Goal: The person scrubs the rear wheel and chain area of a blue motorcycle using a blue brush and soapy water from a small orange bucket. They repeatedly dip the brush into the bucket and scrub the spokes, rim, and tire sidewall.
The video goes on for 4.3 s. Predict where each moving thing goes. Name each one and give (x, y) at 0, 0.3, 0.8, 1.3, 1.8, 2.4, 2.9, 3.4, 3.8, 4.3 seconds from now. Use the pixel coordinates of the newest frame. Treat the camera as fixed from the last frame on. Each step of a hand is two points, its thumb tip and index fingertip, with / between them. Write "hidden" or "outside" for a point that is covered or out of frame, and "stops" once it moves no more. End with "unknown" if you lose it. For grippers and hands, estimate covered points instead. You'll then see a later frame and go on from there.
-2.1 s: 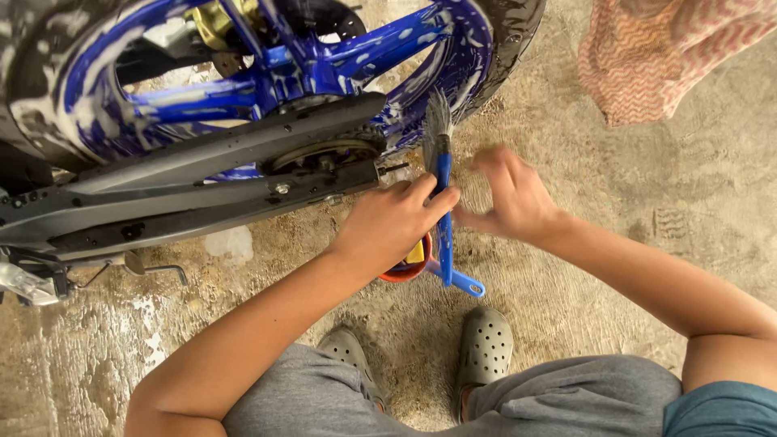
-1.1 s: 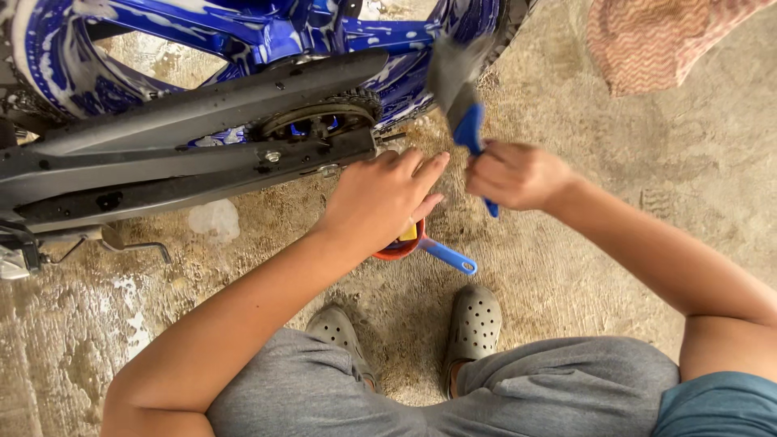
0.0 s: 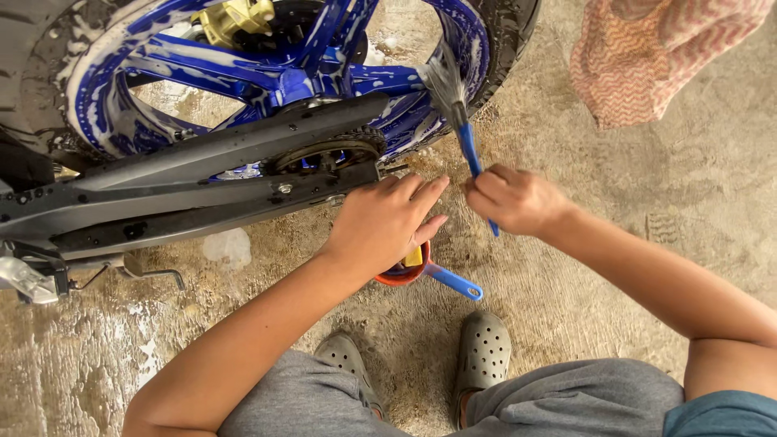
blue-handled paintbrush: (466, 138) (495, 121) (491, 121) (437, 192) (434, 176) (433, 191) (437, 186) (443, 150) (488, 114) (477, 104)
left hand: (444, 222)/(440, 181) (443, 219)/(439, 179) (444, 222)/(440, 182) (440, 226)/(454, 182) (441, 210)/(446, 186) (411, 220)/(436, 191) (420, 218)/(442, 189) (442, 231)/(438, 193) (455, 215)/(454, 181) (453, 221)/(441, 209)
right hand: (477, 183)/(476, 183) (503, 171)/(515, 184) (498, 174)/(508, 189) (452, 233)/(468, 236) (474, 65)/outside (451, 189)/(469, 162) (445, 214)/(452, 221) (454, 168)/(460, 169) (512, 156)/(516, 169) (489, 159)/(504, 174)

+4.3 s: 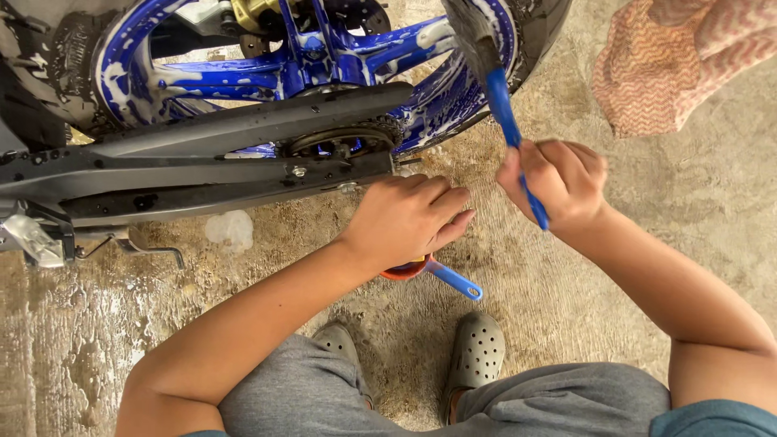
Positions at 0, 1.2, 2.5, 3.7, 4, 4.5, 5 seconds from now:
blue-handled paintbrush: (500, 100) (447, 75) (445, 102) (452, 96) (487, 87) (457, 104) (466, 114)
left hand: (468, 215)/(457, 202) (471, 216)/(457, 204) (469, 208)/(459, 189) (462, 192)/(446, 176) (457, 191)/(441, 176) (440, 164)/(426, 148) (416, 153)/(405, 139)
right hand: (507, 156)/(522, 171) (466, 100)/(480, 85) (474, 120)/(483, 106) (499, 116)/(505, 93) (522, 99)/(525, 80) (502, 124)/(508, 102) (509, 129)/(516, 112)

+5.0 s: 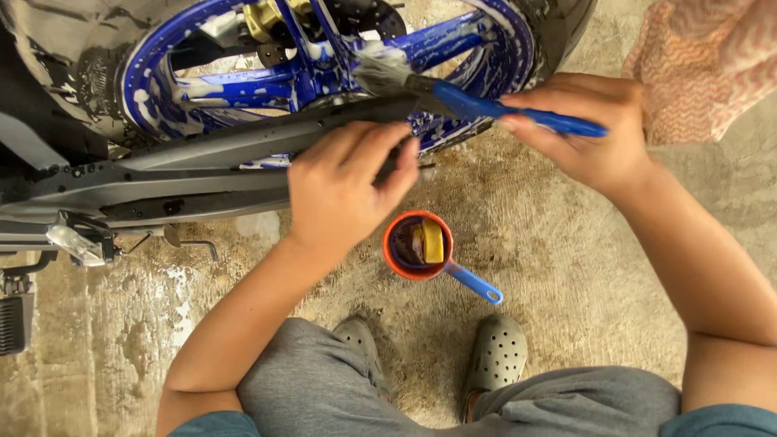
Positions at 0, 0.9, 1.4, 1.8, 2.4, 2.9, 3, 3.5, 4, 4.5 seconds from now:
blue-handled paintbrush: (467, 104) (457, 119) (457, 111) (437, 81) (430, 83) (421, 94) (432, 106) (445, 118) (484, 104) (441, 147)
left hand: (410, 145)/(398, 131) (373, 146)/(373, 134) (376, 147)/(372, 135) (383, 148)/(378, 137) (384, 147)/(382, 137) (393, 142)/(388, 131) (395, 141)/(387, 131) (397, 145)/(383, 134) (413, 158)/(398, 149) (432, 157)/(430, 113)
right hand: (513, 120)/(520, 101) (477, 153)/(484, 138) (483, 145)/(490, 130) (453, 115)/(463, 103) (442, 103)/(465, 105) (451, 117)/(460, 109) (459, 139)/(467, 126) (480, 152)/(480, 125) (520, 158)/(530, 129) (473, 162)/(476, 150)

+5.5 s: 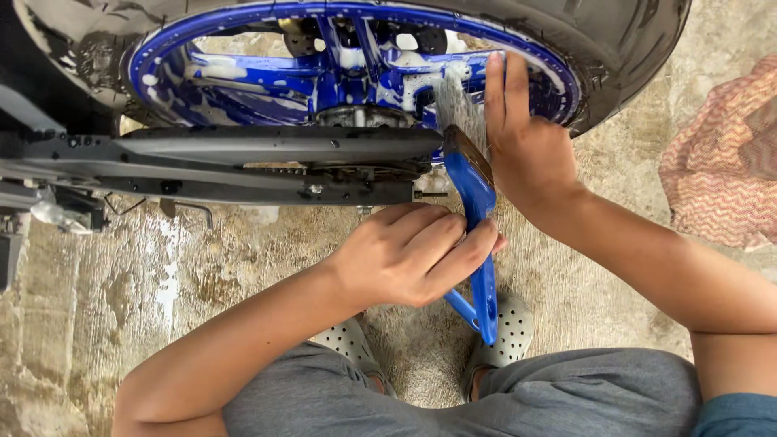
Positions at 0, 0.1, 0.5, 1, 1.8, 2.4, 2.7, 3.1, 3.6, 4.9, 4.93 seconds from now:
blue-handled paintbrush: (474, 194) (474, 189) (473, 173) (474, 182) (508, 147) (479, 99) (527, 136) (460, 106) (487, 101) (551, 150) (562, 148)
left hand: (486, 241)/(485, 224) (487, 236)/(489, 222) (478, 229)/(492, 214) (478, 228)/(493, 217) (471, 195)/(487, 169) (434, 201)/(436, 182) (436, 202)/(431, 184) (438, 205)/(432, 187) (441, 206)/(434, 189) (444, 197)/(428, 185) (442, 197)/(428, 186)
right hand: (508, 128)/(503, 61) (508, 129)/(504, 63) (494, 167)/(504, 98) (489, 190)/(486, 131) (540, 219)/(548, 186) (529, 164)/(532, 139) (554, 157)/(557, 144) (508, 148)/(521, 136) (523, 116)/(540, 106) (555, 225)/(567, 198) (565, 227)/(576, 202)

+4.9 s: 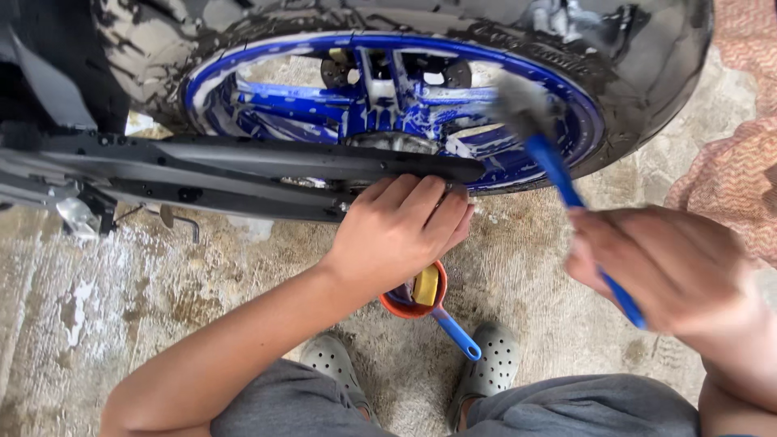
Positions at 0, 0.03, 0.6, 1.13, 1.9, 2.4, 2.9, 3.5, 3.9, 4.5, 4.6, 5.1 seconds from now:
blue-handled paintbrush: (559, 175) (569, 174) (560, 158) (481, 141) (482, 126) (485, 115) (466, 132) (547, 141) (504, 138) (489, 168) (512, 184) (509, 151)
blue motorcycle wheel with black tire: (388, 114) (388, 114) (388, 114) (388, 114) (388, 114) (388, 114) (388, 114) (385, 121) (384, 127) (373, 117) (375, 120) (386, 119)
left hand: (463, 212)/(452, 200) (461, 212)/(451, 201) (459, 209)/(447, 200) (457, 201)/(441, 191) (456, 200)/(440, 188) (457, 200)/(441, 187) (455, 200)/(441, 186) (385, 125)/(324, 65) (394, 119)/(337, 59) (389, 124)/(419, 64) (376, 118)/(403, 61) (375, 98)/(346, 65)
right hand: (561, 240)/(572, 216) (571, 242)/(581, 219) (562, 221)/(576, 211) (522, 210)/(531, 191) (529, 169)/(535, 153) (514, 136)/(521, 127) (502, 161)/(507, 154) (555, 177)/(576, 173) (534, 161)/(551, 164) (520, 199)/(528, 193) (526, 210)/(535, 206) (540, 204)/(553, 193)

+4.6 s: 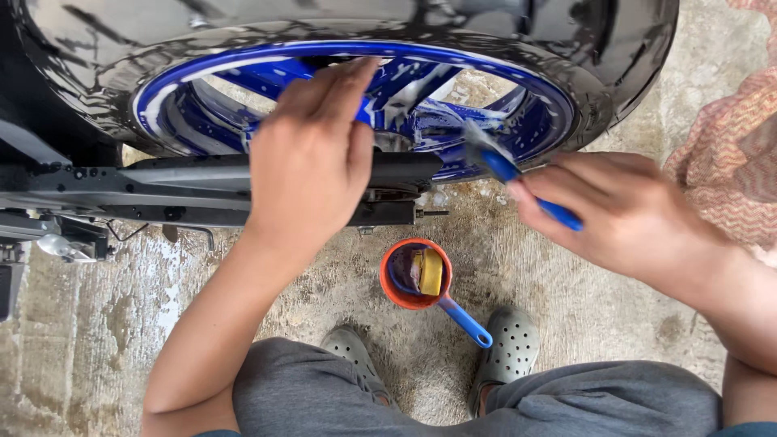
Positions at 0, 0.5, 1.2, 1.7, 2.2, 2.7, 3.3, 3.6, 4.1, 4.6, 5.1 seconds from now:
blue-handled paintbrush: (505, 169) (492, 138) (496, 130) (478, 134) (550, 121) (517, 137) (498, 149) (521, 129) (502, 111) (484, 133) (497, 130)
blue motorcycle wheel with black tire: (357, 114) (370, 111) (366, 119) (368, 117) (372, 115) (369, 113) (372, 112) (368, 111) (368, 109) (366, 109) (353, 104)
left hand: (351, 115)/(369, 53) (348, 95)/(313, 64) (358, 94)/(331, 57) (355, 95)/(341, 62) (360, 97)/(347, 56) (368, 101)/(354, 51) (355, 97)/(324, 58) (349, 101)/(320, 49) (370, 109)/(315, 38) (374, 115)/(319, 38) (341, 120)/(310, 47)
right hand: (522, 196)/(531, 190) (529, 192)/(542, 179) (547, 177)/(552, 162) (527, 179)/(529, 165) (559, 181)/(570, 171) (542, 190)/(554, 191) (532, 193)/(534, 168) (567, 162)/(579, 130) (528, 162)/(537, 103) (513, 162)/(518, 108) (522, 172)/(521, 115)

